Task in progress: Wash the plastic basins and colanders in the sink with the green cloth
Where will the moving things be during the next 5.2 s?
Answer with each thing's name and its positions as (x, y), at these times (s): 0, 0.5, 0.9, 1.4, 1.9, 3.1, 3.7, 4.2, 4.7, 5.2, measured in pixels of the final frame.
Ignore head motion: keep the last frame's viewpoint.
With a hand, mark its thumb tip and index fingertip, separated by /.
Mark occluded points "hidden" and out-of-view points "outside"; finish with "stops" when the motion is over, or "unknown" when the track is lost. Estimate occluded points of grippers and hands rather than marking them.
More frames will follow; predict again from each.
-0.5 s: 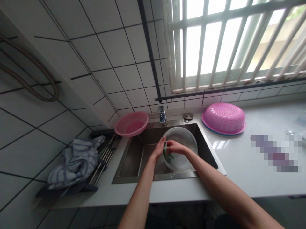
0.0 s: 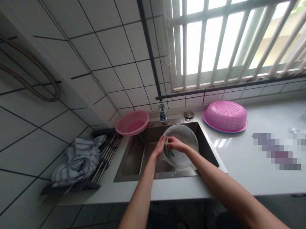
green cloth: (167, 146) (168, 145) (166, 145) (168, 142) (170, 138) (168, 142) (165, 150) (166, 145) (168, 140) (171, 138)
left hand: (165, 135)/(167, 135) (165, 135)/(167, 134) (166, 136)/(168, 135) (166, 136)/(169, 135) (167, 137)/(169, 136) (166, 136)/(173, 139) (164, 135)/(169, 136) stops
right hand: (165, 144)/(165, 143) (166, 140)/(166, 140) (166, 144)/(166, 144) (166, 140)/(166, 139) (168, 136)/(168, 136) (167, 145)/(167, 144) (164, 150)/(165, 149) (165, 145)/(166, 144) (167, 140)/(167, 140) (170, 137)/(169, 136)

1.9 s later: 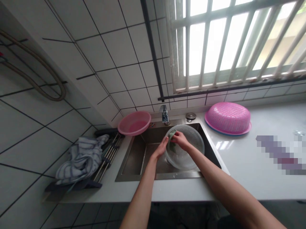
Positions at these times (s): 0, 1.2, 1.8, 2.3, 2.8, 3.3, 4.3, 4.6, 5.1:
green cloth: (172, 139) (170, 142) (167, 150) (168, 145) (170, 141) (173, 139) (169, 143) (168, 148) (167, 146)
right hand: (170, 137)/(170, 136) (168, 145)/(169, 144) (166, 151)/(167, 149) (167, 145)/(168, 145) (169, 141)/(169, 140) (172, 137)/(171, 136) (169, 140)/(169, 140) (168, 148)/(168, 148) (168, 148)/(168, 147)

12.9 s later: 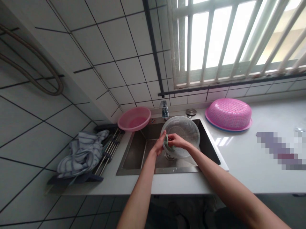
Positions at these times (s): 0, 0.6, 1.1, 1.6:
translucent white plastic basin: (181, 137) (186, 141) stops
green cloth: (167, 142) (171, 138) (173, 135) (175, 133)
right hand: (166, 144)/(166, 143) (169, 135)/(169, 136) (171, 131)/(171, 131) (174, 128)/(174, 128)

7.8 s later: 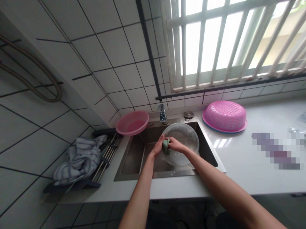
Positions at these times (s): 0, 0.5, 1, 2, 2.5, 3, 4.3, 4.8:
translucent white plastic basin: (180, 144) (182, 146) (180, 145) (181, 144) (177, 139) (178, 137) (183, 143) (182, 145)
green cloth: (166, 146) (167, 148) (166, 150) (167, 149) (165, 144) (165, 144) (168, 139) (166, 141)
right hand: (166, 144)/(166, 143) (165, 147)/(166, 146) (167, 152)/(165, 151) (168, 150)/(166, 149) (166, 146)/(164, 145) (167, 144)/(164, 143) (169, 139)/(167, 137) (169, 140)/(167, 137)

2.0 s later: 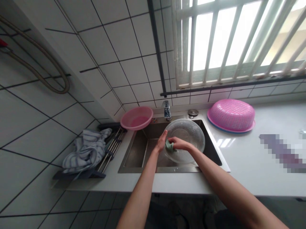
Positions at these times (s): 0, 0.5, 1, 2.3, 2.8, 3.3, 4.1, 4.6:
translucent white plastic basin: (184, 141) (180, 136) (182, 134) (186, 141) (185, 142) (184, 140) (184, 144) (182, 138)
green cloth: (170, 145) (168, 141) (168, 140) (171, 135) (169, 138) (169, 136) (168, 145) (169, 143)
right hand: (171, 146)/(169, 145) (169, 142)/(168, 142) (170, 140)/(168, 139) (172, 136)/(171, 134) (172, 137)/(170, 134) (171, 137)/(170, 134) (169, 143)/(170, 144) (169, 142)/(167, 140)

